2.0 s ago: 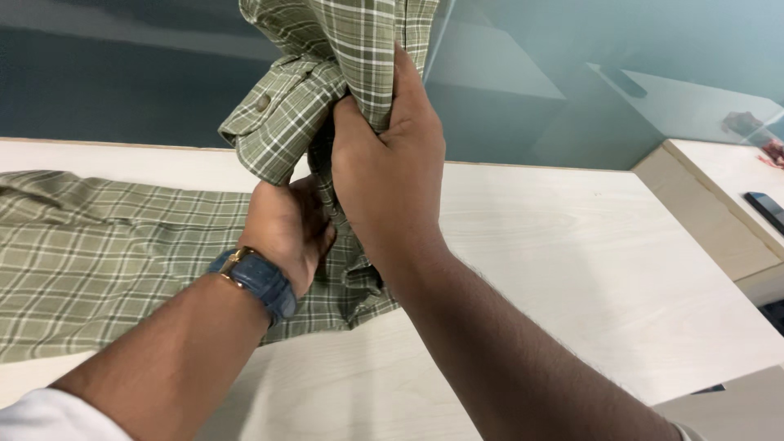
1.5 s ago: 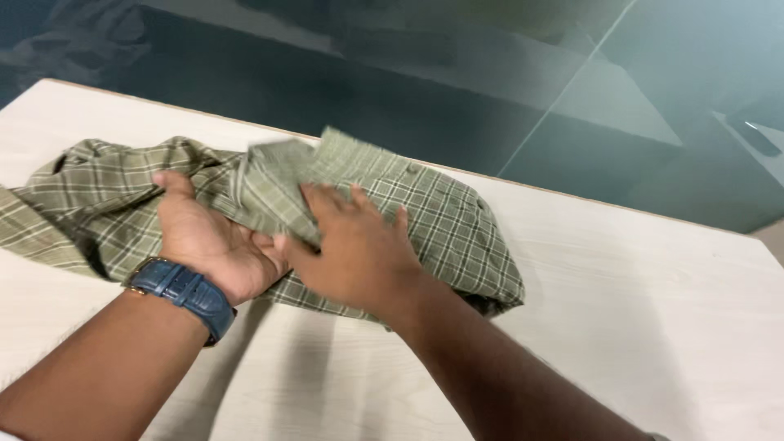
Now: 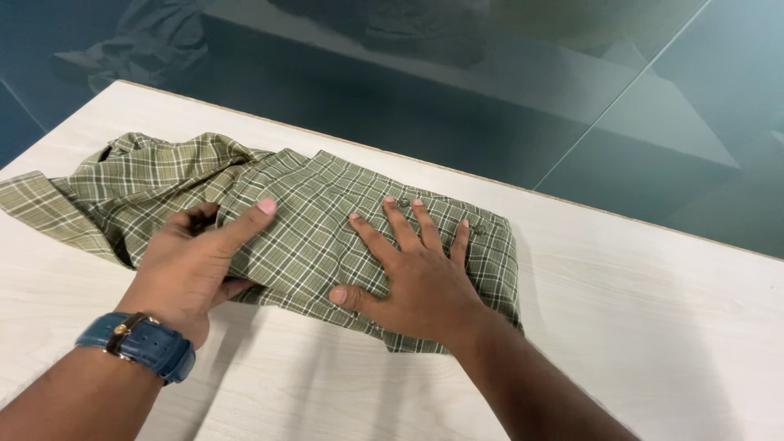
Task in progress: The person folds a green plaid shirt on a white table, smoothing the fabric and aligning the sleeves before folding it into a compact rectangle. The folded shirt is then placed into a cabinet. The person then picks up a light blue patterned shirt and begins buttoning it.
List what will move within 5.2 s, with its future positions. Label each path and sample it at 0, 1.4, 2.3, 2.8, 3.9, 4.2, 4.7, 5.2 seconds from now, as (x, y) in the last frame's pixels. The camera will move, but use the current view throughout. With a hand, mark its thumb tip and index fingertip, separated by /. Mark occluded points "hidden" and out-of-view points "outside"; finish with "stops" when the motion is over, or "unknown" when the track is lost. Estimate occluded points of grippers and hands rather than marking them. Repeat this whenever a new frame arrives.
green plaid shirt: (306, 239) (302, 217) (326, 214) (361, 232) (328, 225) (296, 229) (308, 232) (174, 183)
left hand: (262, 214)/(226, 223) (193, 184)/(180, 191) (197, 135)/(161, 64) (307, 243)/(284, 182) (181, 193)/(189, 199) (200, 203)/(203, 228) (223, 241)/(224, 230) (256, 235)/(246, 231)
right hand: (331, 301)/(355, 224) (286, 309)/(316, 206) (320, 289)/(307, 218) (246, 326)/(312, 240) (266, 333)/(248, 242) (425, 220)/(474, 207) (478, 231)/(471, 247) (178, 92)/(221, 99)

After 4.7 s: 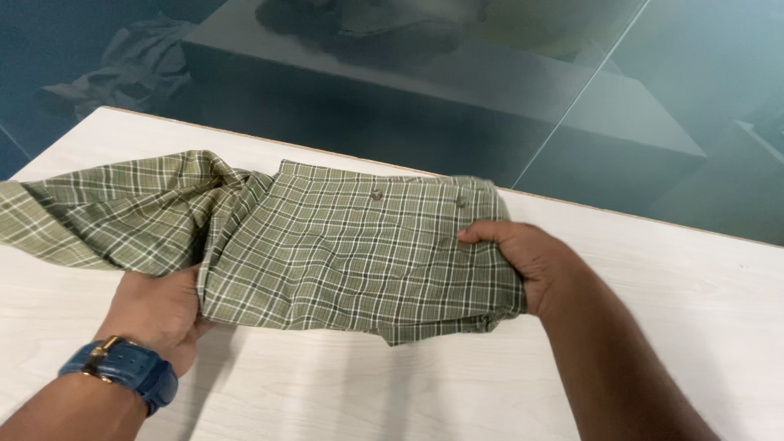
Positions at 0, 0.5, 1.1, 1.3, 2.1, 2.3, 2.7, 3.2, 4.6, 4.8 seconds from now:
green plaid shirt: (294, 245) (155, 206) (132, 165) (313, 154) (392, 301) (400, 294) (412, 271) (415, 277) (408, 259) (403, 261)
left hand: (209, 261)/(210, 250) (241, 252)/(232, 249) (250, 263)/(245, 206) (297, 261)/(292, 157) (344, 243)/(339, 259) (356, 244)/(352, 250) (356, 197)/(365, 205) (388, 208)/(403, 214) (337, 198)/(362, 195) (347, 196)/(364, 194)
right hand: (462, 232)/(457, 249) (152, 116)/(198, 120) (148, 337)/(221, 167) (285, 187)/(292, 154) (448, 258)/(478, 274) (449, 254)/(453, 279) (476, 226)/(452, 214) (524, 198)/(436, 220) (530, 176)/(481, 204) (528, 173)/(493, 199)

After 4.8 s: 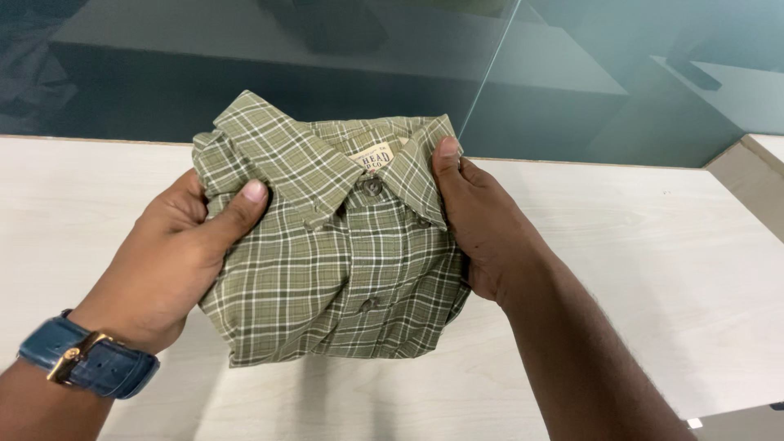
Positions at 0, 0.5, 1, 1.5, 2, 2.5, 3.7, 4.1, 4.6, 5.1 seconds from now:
green plaid shirt: (337, 245) (340, 264) (350, 245) (353, 256) (358, 299) (402, 361) outside outside (594, 345) (551, 318)
left hand: (260, 185)/(285, 182) (271, 225)/(265, 251) (300, 191)/(299, 195) (325, 188)/(328, 210) (298, 204)/(315, 239) (375, 305)/(339, 332) outside (653, 399)/(603, 420) (591, 365)/(537, 348) (522, 342)/(518, 346)
right hand: (448, 139)/(426, 170) (414, 206)/(436, 239) (410, 213)/(423, 204) (379, 213)/(439, 223) (393, 251)/(409, 254) (438, 301)/(430, 310) outside (725, 425)/(688, 420) (617, 348)/(587, 340) (569, 344)/(558, 347)

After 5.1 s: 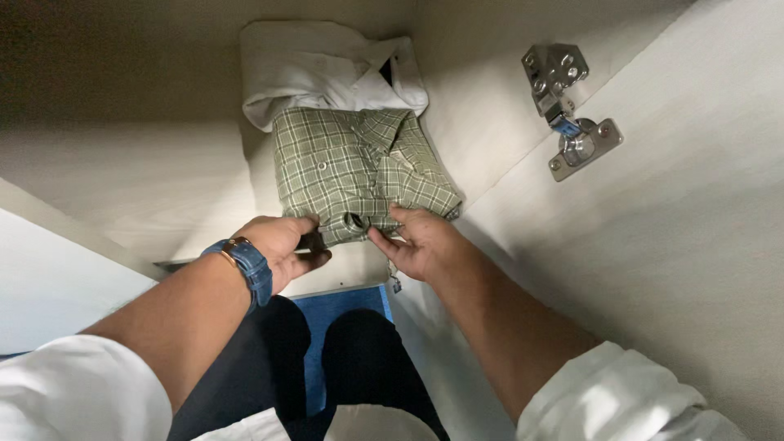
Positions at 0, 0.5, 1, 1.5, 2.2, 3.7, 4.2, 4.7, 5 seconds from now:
green plaid shirt: (358, 172) (361, 162) (340, 151) (340, 164) (340, 164) (340, 164) hidden hidden hidden
left hand: (314, 216)/(320, 221) (314, 207)/(316, 226) (317, 217)/(314, 173) (330, 243)/(307, 197) (336, 283)/(307, 205) outside outside outside unknown
right hand: (392, 203)/(388, 209) (389, 204)/(395, 218) (341, 219)/(357, 155) (350, 227)/(355, 168) (349, 267)/(345, 196) outside outside outside outside

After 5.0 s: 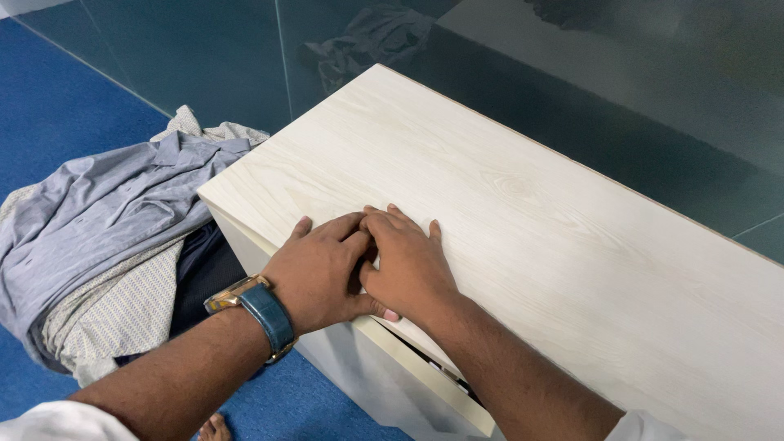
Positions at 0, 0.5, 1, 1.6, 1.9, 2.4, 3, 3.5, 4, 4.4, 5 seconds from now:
light blue patterned shirt: (104, 220) (104, 220) (104, 220) (104, 220) (104, 220) (122, 228) (95, 211) (96, 226) (134, 261) (114, 240) (82, 217)
left hand: (397, 325)/(382, 231) (270, 254)/(282, 184) (198, 258)/(217, 209) (187, 295)/(196, 271) (184, 305)/(186, 293) (180, 280)/(177, 269) (162, 281)/(154, 285) (124, 290)/(118, 296) (145, 229)/(159, 217) (149, 254)/(180, 189) (157, 202)/(185, 196)
right hand: (374, 268)/(366, 227) (267, 212)/(280, 177) (194, 219)/(224, 199) (189, 239)/(221, 230) (186, 243)/(220, 234) (173, 234)/(207, 228) (220, 189)/(275, 211) (243, 249)/(249, 255) (167, 210)/(189, 228) (183, 207)/(175, 204) (188, 212)/(220, 204)

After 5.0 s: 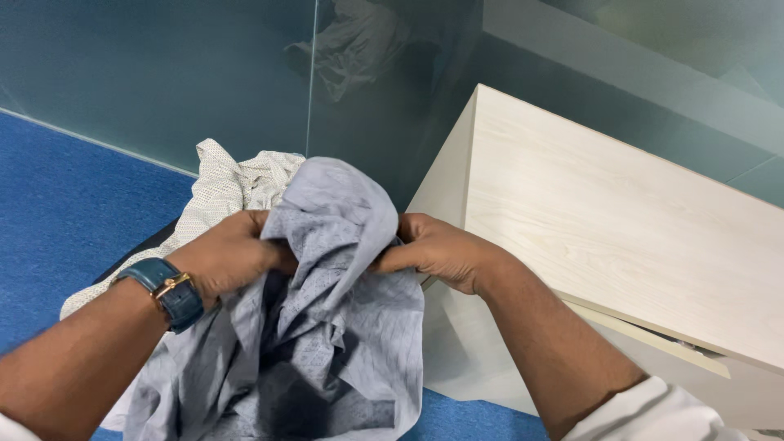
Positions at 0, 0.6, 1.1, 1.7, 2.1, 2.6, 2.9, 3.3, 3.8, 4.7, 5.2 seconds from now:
light blue patterned shirt: (300, 312) (281, 287) (377, 349) outside outside outside outside outside outside outside outside
left hand: (302, 259)/(309, 240) (261, 171)/(247, 165) (310, 325)/(290, 301) (513, 273)/(526, 268) (695, 339)/(650, 339) outside outside outside/(769, 122) (743, 265)/(676, 227) (612, 218)/(582, 209) (663, 130)/(655, 122)
right hand: (373, 267)/(362, 243) (396, 148)/(366, 146) (462, 166)/(426, 161) (575, 258)/(524, 258) (769, 435)/(692, 393) outside outside outside (753, 276)/(768, 272) (780, 283)/(769, 254) outside

